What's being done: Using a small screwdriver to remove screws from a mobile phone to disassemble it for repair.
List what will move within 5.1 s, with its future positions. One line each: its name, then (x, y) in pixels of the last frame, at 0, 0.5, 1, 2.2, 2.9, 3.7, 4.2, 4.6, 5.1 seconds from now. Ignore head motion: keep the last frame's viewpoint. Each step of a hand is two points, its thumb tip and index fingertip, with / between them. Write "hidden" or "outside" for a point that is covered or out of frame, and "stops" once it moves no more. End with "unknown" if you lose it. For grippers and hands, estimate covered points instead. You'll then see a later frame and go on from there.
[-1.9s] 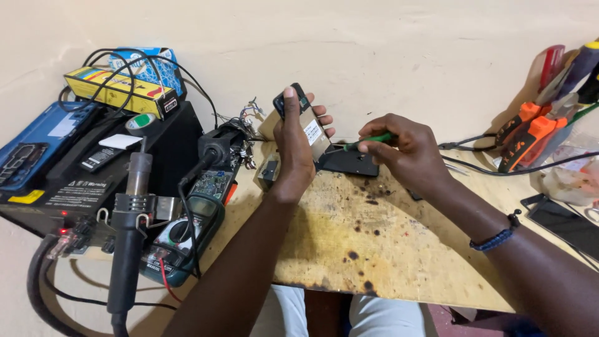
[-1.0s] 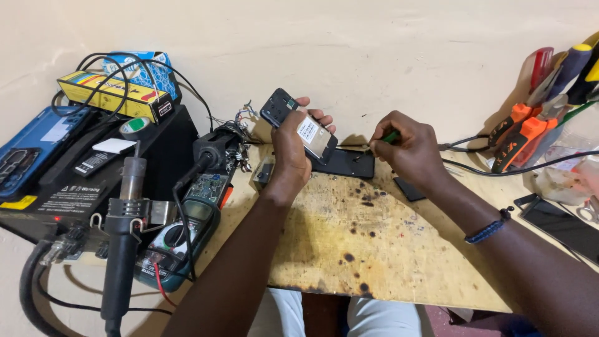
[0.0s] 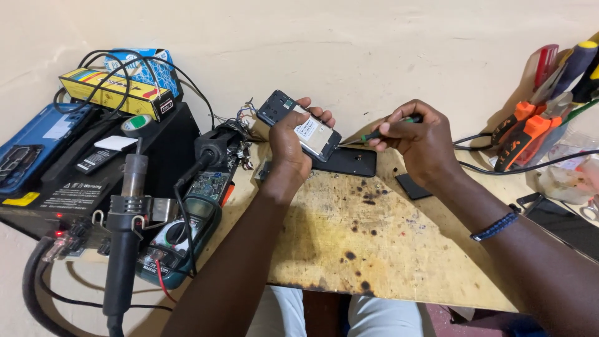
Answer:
opened black phone with white label: (300, 126) (300, 126) (300, 126) (298, 123) (300, 124) (300, 124) (301, 125) (305, 129) (317, 136)
small green screwdriver: (378, 134) (377, 135) (377, 136) (360, 141) (363, 142) (363, 141) (390, 140) (385, 143) (397, 129)
left hand: (308, 115)/(310, 100) (308, 116)/(309, 100) (308, 116)/(309, 100) (307, 114)/(308, 98) (308, 113)/(309, 99) (306, 113)/(307, 100) (307, 110)/(310, 101) (310, 109)/(318, 104) (322, 108)/(335, 113)
right hand: (383, 127)/(391, 123) (381, 129)/(387, 125) (377, 130)/(385, 127) (357, 146)/(358, 123) (363, 135)/(364, 129) (366, 142)/(367, 130) (388, 133)/(391, 128) (386, 135)/(385, 131) (398, 122)/(403, 118)

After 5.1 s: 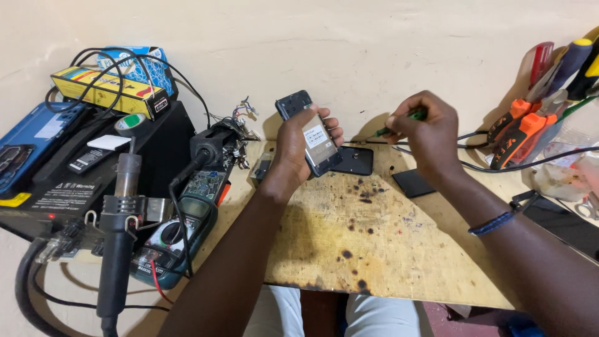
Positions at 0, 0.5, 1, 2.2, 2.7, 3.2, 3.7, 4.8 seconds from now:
opened black phone with white label: (312, 134) (328, 142) (331, 151) (332, 164) stops
small green screwdriver: (391, 127) (391, 109) (393, 106) (394, 112) (393, 113) (390, 112) (389, 112) (385, 113)
left hand: (316, 106)/(330, 111) (305, 92)/(350, 111) (313, 95)/(351, 104) (346, 116)/(356, 119) (347, 116)/(353, 118) (345, 116)/(351, 118) (343, 116)/(348, 118) (340, 116)/(345, 118)
right hand: (392, 120)/(397, 116) (400, 103)/(410, 100) (403, 95)/(410, 96) (406, 99)/(412, 101) (404, 100)/(409, 104) (398, 102)/(407, 103) (396, 102)/(404, 102) (391, 104)/(398, 104)

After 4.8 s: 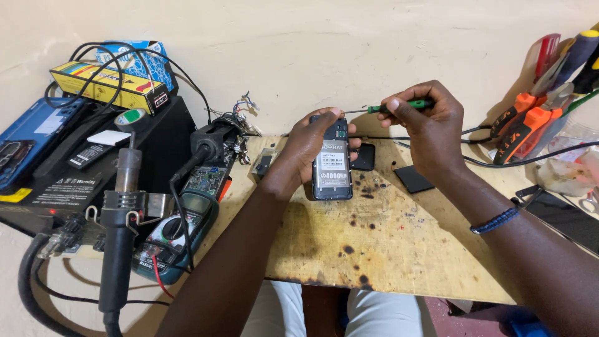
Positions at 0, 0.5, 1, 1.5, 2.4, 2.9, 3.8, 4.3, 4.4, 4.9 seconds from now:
opened black phone with white label: (331, 157) (332, 157) (331, 158) (332, 158) (332, 158) (331, 157) (325, 147) (315, 135) stops
small green screwdriver: (387, 109) (385, 108) (383, 109) (384, 109) (383, 109) (381, 109) (391, 105) (383, 129) (380, 133) (386, 129)
left hand: (340, 112)/(346, 114) (340, 112)/(346, 115) (340, 112)/(345, 115) (340, 112)/(345, 116) (338, 112)/(344, 115) (339, 113)/(343, 116) (301, 94)/(326, 103) (276, 89)/(312, 94) (277, 89)/(312, 95) (282, 88)/(320, 93)
right hand: (393, 99)/(400, 99) (390, 102)/(397, 100) (390, 102)/(397, 101) (390, 101)/(398, 101) (389, 104)/(396, 102) (386, 107)/(394, 103) (397, 99)/(418, 80) (384, 122)/(397, 101) (380, 125)/(394, 105) (386, 119)/(400, 99)

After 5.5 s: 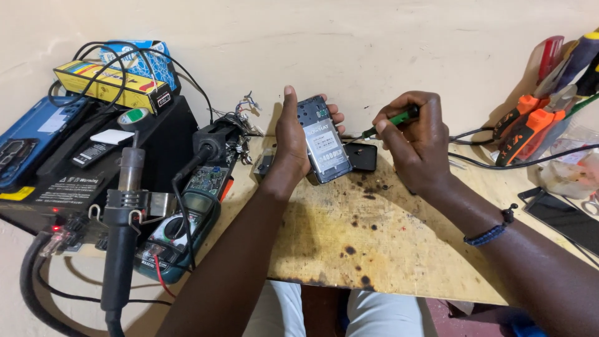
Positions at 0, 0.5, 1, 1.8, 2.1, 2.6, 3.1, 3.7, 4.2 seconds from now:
small green screwdriver: (381, 127) (379, 127) (371, 131) (366, 133) (366, 132) (367, 132) (370, 128) (389, 137) (388, 135)
left hand: (289, 89)/(326, 98) (289, 89)/(326, 98) (289, 90)/(323, 99) (282, 87)/(315, 96) (284, 86)/(316, 95) (286, 85)/(319, 95) (279, 85)/(316, 90) stops
right hand: (385, 122)/(399, 104) (383, 122)/(396, 105) (373, 124)/(386, 107) (366, 123)/(369, 118) (363, 133)/(367, 110) (361, 134)/(368, 106) (370, 132)/(375, 113) (390, 135)/(392, 130) (387, 133)/(391, 127)

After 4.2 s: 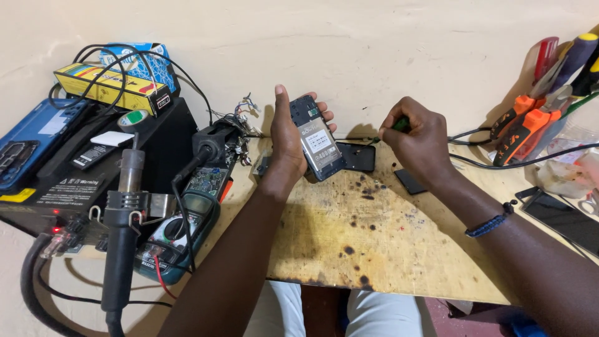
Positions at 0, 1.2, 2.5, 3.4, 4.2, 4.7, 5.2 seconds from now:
opened black phone with white label: (316, 138) (329, 160) (330, 152) (329, 152) stops
small green screwdriver: (384, 136) (381, 129) (380, 123) (388, 127) (388, 127) (386, 127) (368, 138)
left hand: (278, 87)/(314, 94) (324, 109)/(347, 134) (307, 94)/(351, 119) (307, 96)/(354, 118) (306, 96)/(352, 118) (305, 96)/(350, 117) (300, 97)/(341, 118)
right hand: (383, 134)/(386, 129) (382, 125)/(389, 122) (387, 122)/(396, 111) (397, 126)/(405, 114) (395, 124)/(403, 113) (394, 124)/(402, 114) (363, 135)/(372, 128)

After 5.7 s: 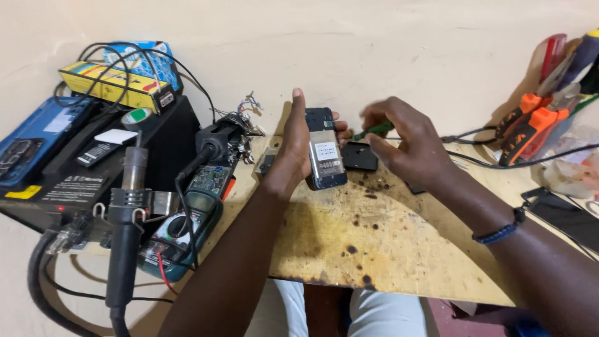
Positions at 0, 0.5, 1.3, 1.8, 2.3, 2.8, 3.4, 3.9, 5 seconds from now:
small green screwdriver: (367, 133) (372, 130) (379, 126) (386, 137) (387, 132) (395, 119) (394, 120) (391, 121) (388, 119)
left hand: (299, 92)/(341, 115) (298, 96)/(339, 118) (296, 93)/(334, 114) (297, 92)/(334, 115) (299, 93)/(336, 115) (346, 126)/(349, 126) (352, 134)/(352, 128) (350, 132)/(351, 126) (346, 129)/(347, 125)
right hand: (367, 135)/(363, 118) (371, 139)/(370, 105) (378, 130)/(384, 119) (387, 135)/(390, 130) (389, 132)/(393, 126) (404, 110)/(415, 105) (402, 112)/(412, 108) (395, 114)/(407, 110) (392, 113)/(405, 110)

